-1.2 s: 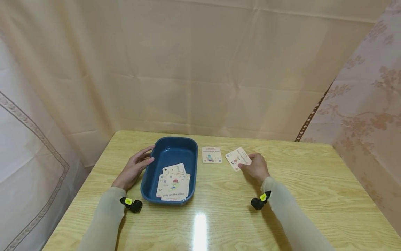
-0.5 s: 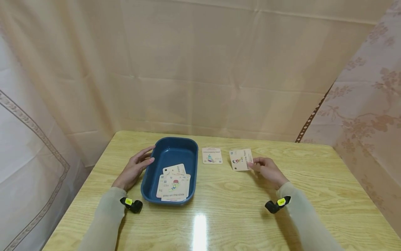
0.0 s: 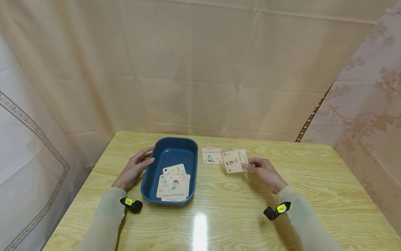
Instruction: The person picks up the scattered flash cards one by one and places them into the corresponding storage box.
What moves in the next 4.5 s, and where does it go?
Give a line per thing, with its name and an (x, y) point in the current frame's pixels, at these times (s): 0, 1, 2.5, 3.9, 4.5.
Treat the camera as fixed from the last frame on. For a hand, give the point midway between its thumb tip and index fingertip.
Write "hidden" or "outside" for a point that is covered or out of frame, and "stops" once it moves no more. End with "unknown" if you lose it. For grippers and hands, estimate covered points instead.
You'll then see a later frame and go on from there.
flash card with a child sweeping: (236, 161) (194, 168) (176, 187) stops
right hand: (244, 164) (205, 171) (202, 170) (216, 154) (216, 155)

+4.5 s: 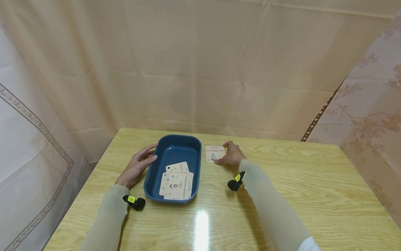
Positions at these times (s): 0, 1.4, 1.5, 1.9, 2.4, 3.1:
flash card with a teal picture: (216, 154) (222, 165) (222, 165) (219, 163) (198, 164) (178, 188)
right hand: (220, 154) (233, 159) (234, 160) (233, 158) (212, 160) (194, 172)

